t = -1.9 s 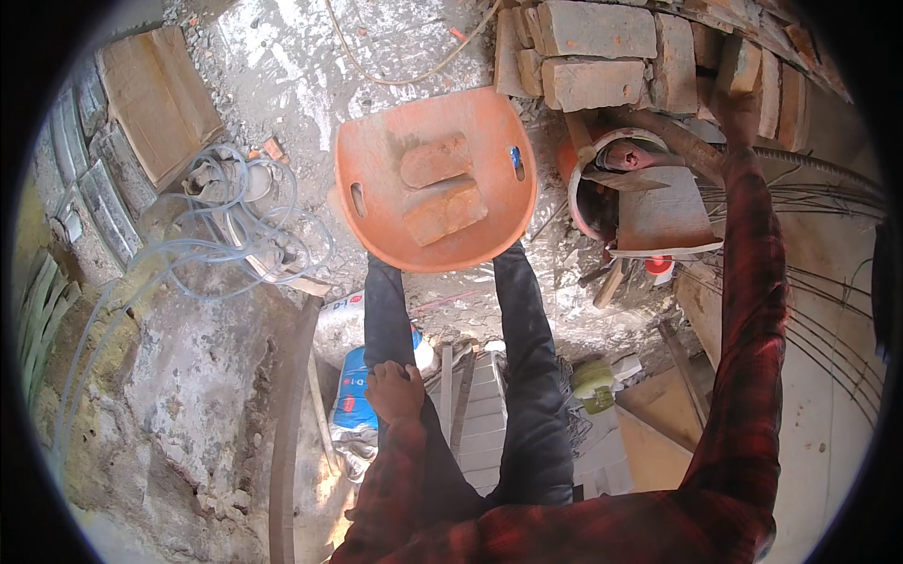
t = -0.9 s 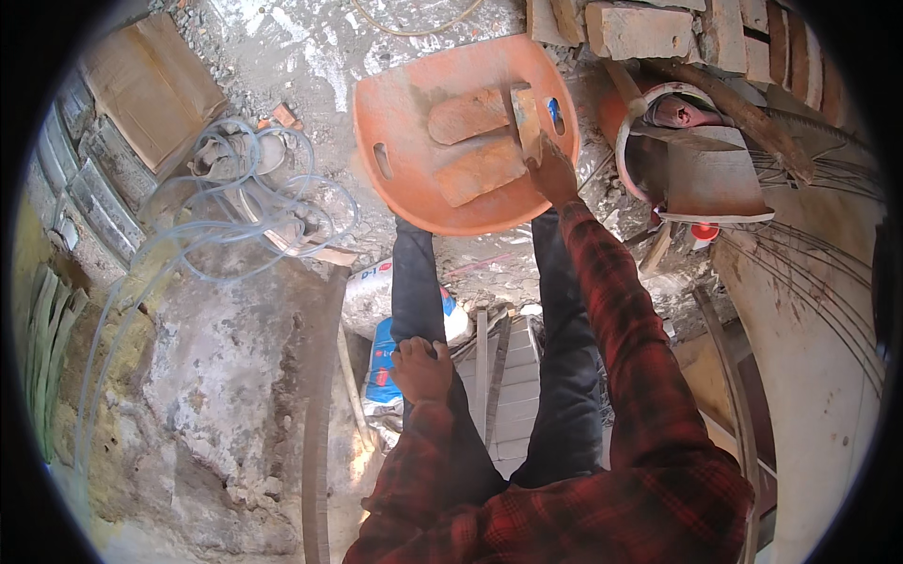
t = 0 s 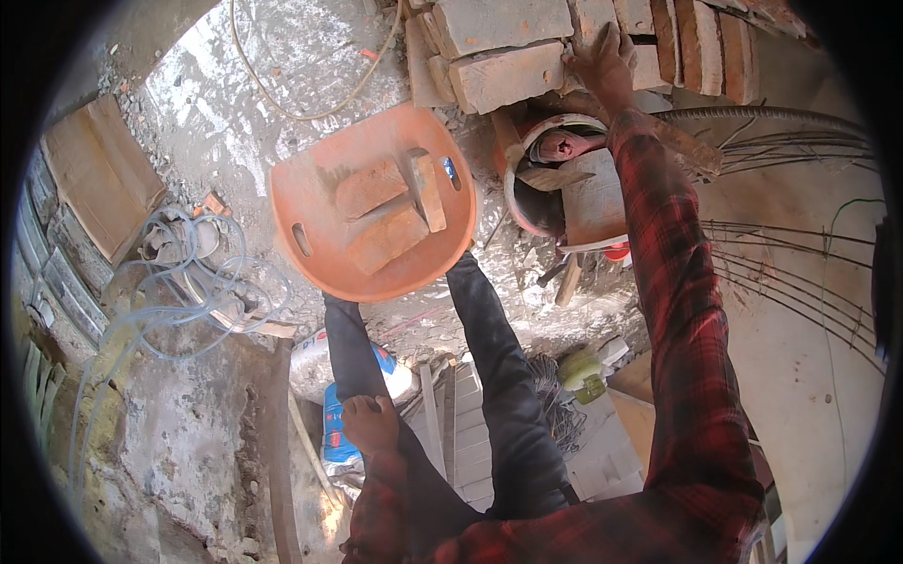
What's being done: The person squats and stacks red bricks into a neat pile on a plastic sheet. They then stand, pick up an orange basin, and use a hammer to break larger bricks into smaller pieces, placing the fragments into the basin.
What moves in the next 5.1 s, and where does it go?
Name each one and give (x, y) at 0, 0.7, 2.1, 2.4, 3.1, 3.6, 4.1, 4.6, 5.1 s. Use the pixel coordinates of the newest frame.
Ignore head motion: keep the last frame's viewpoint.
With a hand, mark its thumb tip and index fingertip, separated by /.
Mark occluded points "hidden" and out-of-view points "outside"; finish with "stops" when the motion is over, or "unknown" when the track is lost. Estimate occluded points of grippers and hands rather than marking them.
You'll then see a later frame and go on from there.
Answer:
chipped orange-red brick: (594, 23) (638, 98) (396, 342) (411, 341) (453, 339) (432, 296) (342, 224) (224, 132) (230, 98)
wooden-handled hammer: (569, 281) (569, 281) (572, 255) (607, 262) (635, 288) (545, 426) (481, 320) (365, 218) (387, 198)
left hand: (378, 399)/(371, 405) (379, 400)/(372, 405) (388, 326)/(380, 313) (404, 320)/(390, 308) (449, 316)/(432, 303) (417, 278)/(407, 268) (297, 200)/(300, 189) (191, 110)/(195, 106) (205, 75)/(199, 77)
right hand: (566, 54)/(616, 23) (623, 121)/(643, 108) (554, 282)/(577, 271) (593, 294)/(601, 276) (661, 323)/(645, 305) (552, 475)/(543, 436) (475, 351)/(482, 306) (373, 282)/(387, 239) (353, 271)/(378, 222)

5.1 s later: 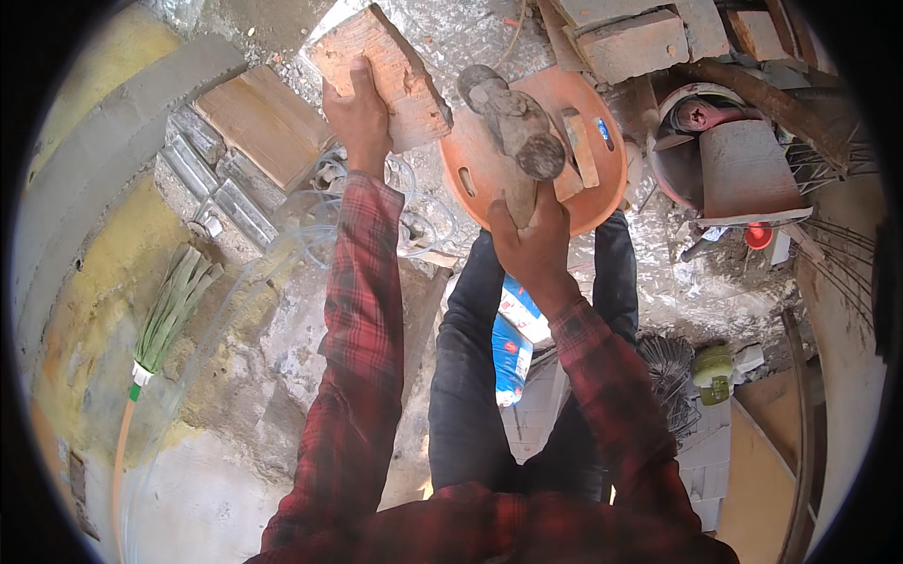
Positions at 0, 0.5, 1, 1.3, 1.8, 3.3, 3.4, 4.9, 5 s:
chipped orange-red brick: (381, 79) (377, 81) (388, 99) (425, 140) (481, 178) stops
wooden-handled hammer: (516, 149) (522, 177) (488, 173) (550, 229) (634, 336) (638, 325) (638, 325) (468, 229) (465, 215)
gray dusty brick: (614, 7) hidden hidden hidden hidden outside (646, 1) (410, 184) (411, 184)
left hand: (357, 59)/(352, 57) (343, 63)/(350, 61) (359, 81)/(361, 78) (413, 118)/(409, 122) (482, 173)/(454, 169) (604, 25)/outside (602, 21)/outside (403, 194)/(380, 205) (404, 194)/(380, 204)
right hand: (490, 205)/(513, 168) (485, 217)/(503, 190) (488, 221)/(504, 192) (542, 263)/(555, 244) (618, 341)/(626, 334) (627, 332)/(627, 323) (625, 332)/(627, 323) (478, 254)/(487, 229) (479, 249)/(488, 224)

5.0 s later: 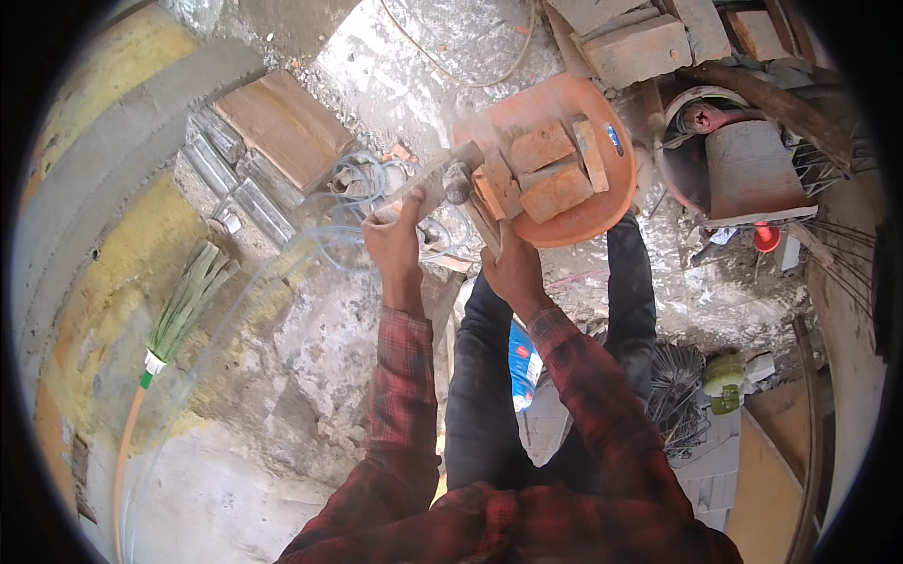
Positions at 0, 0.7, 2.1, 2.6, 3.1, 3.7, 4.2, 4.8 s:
wooden-handled hammer: (477, 216) (581, 257) (649, 343) (644, 340) (625, 330) (614, 337) (617, 335) (621, 335)
gray dusty brick: (425, 185) (454, 167) (532, 163) stops
dusty pink brick: (638, 51) (638, 51) (638, 51) (654, 68) (479, 174) (529, 194) (554, 200) (555, 205)
left hand: (418, 195)/(395, 205) (451, 173)/(426, 187) (592, 116)/(557, 86) (636, 96)/(612, 69) (451, 202)/(445, 172) (503, 217)/(482, 182) (543, 220)/(541, 189) (610, 75)/(569, 34)
right hand: (490, 249)/(499, 225) (568, 272)/(583, 258) (631, 352)/(637, 345) (630, 346)/(636, 339) (612, 338)/(616, 333) stops

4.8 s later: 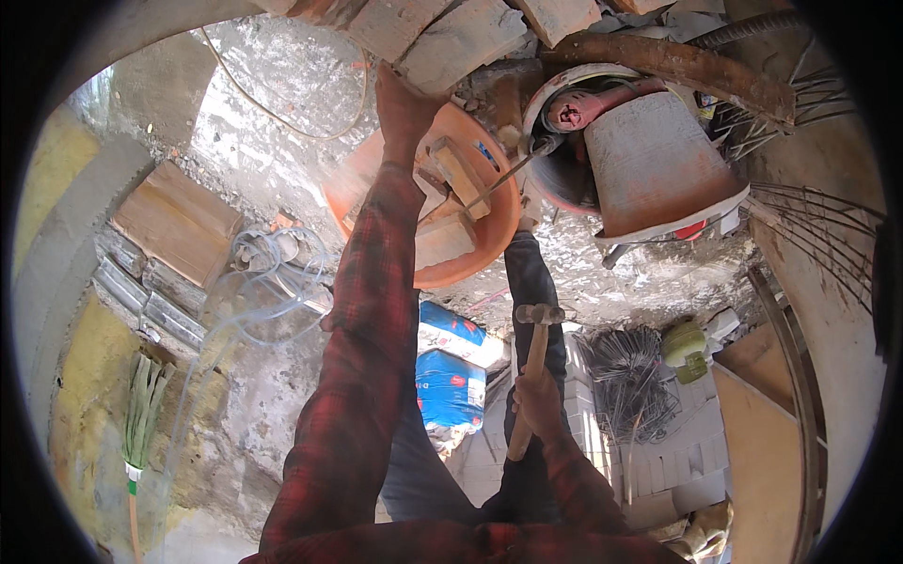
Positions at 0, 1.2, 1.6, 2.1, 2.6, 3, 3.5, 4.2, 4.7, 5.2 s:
wooden-handled hammer: (532, 367) (371, 316) (329, 313) (405, 269) (535, 340) (547, 351) (566, 366) (553, 352) (577, 338) (571, 336)
mortar-crusted brick: (459, 45) (259, 297) (251, 302) (256, 279) (373, 242) (389, 220) (400, 211) stops
rough reddish-gray brick: (395, 23) hidden hidden hidden hidden hidden hidden (426, 2) (351, 84) (345, 226)
gray mortar chunk: hidden hidden (308, 227) (308, 227) (308, 227) (308, 227) (359, 166) (269, 98) stops
left hand: (455, 90)/(399, 58) (298, 297)/(246, 264) (288, 302)/(237, 270) (232, 279)/(239, 266) (377, 268)/(356, 248) (402, 255)/(377, 218) (402, 159)/(353, 160) (441, 52)/(361, 30) (307, 109)/(338, 114) (347, 259)/(305, 242)
right hand: (518, 377)/(522, 368) (343, 364)/(351, 349) (323, 363)/(331, 346) (392, 293)/(406, 276) (519, 348)/(527, 339) (532, 363)/(539, 354) (552, 373)/(558, 366) (538, 361)/(544, 352) (565, 344)/(568, 336) (559, 342)/(561, 336)

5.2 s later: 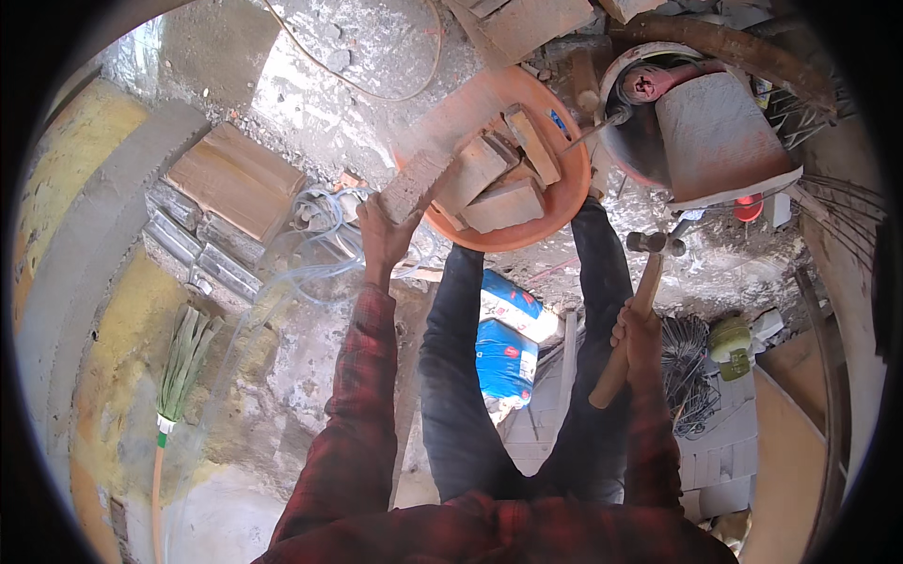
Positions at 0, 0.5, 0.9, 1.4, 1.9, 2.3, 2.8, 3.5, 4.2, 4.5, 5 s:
wooden-handled hammer: (636, 305) (619, 311) (622, 308) (643, 304) (634, 307) (611, 320) (585, 325) stops
rough reddish-gray brick: (418, 182) (500, 213) stops
short broken brick: (538, 23) (538, 23) (555, 9) outside (431, 73) (424, 139) (442, 133) (445, 144) (447, 143) (442, 144) (507, 163)
left hand: (420, 214)/(376, 195) (485, 238)/(476, 201) (555, 15)/outside outside (426, 101)/(408, 78) (412, 152)/(410, 133) (440, 149)/(427, 120) (440, 152)/(434, 135) (446, 143)/(423, 133) (449, 137)/(429, 135) (511, 196)/(504, 142)
right hand: (624, 309)/(627, 304) (606, 312)/(610, 308) (609, 310)/(612, 305) (631, 304)/(633, 300) (620, 308)/(625, 303) (603, 321)/(606, 316) (577, 325)/(583, 319) (579, 324)/(584, 317) (577, 325)/(583, 320) (577, 322)/(582, 317) (570, 322)/(573, 317)

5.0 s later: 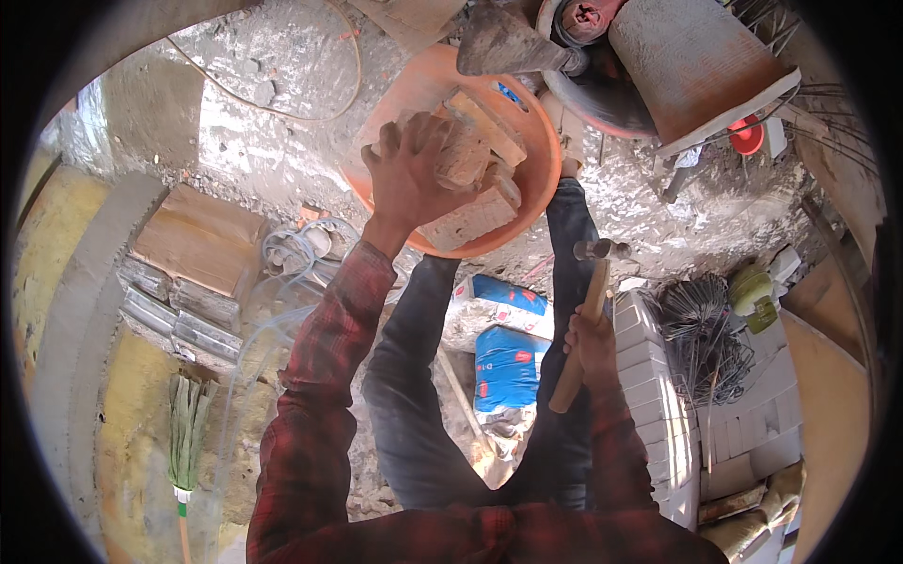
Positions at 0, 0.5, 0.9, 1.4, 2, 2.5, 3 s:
wooden-handled hammer: (587, 313) (589, 313) (587, 313) (594, 310) (593, 303) (627, 291) (640, 286)
short broken brick: (454, 152) (497, 148) (491, 147) (489, 159) (497, 144) stops
left hand: (469, 189)/(446, 129) (501, 173)/(494, 115) (470, 176)/(490, 116) (447, 158)/(487, 130) (331, 95)/(322, 86) outside outside
right hand: (573, 318)/(576, 311) (576, 315)/(578, 309) (572, 316)/(577, 309) (578, 313)/(580, 306) (580, 306)/(581, 300) (617, 294)/(614, 290) (628, 285)/(626, 281)

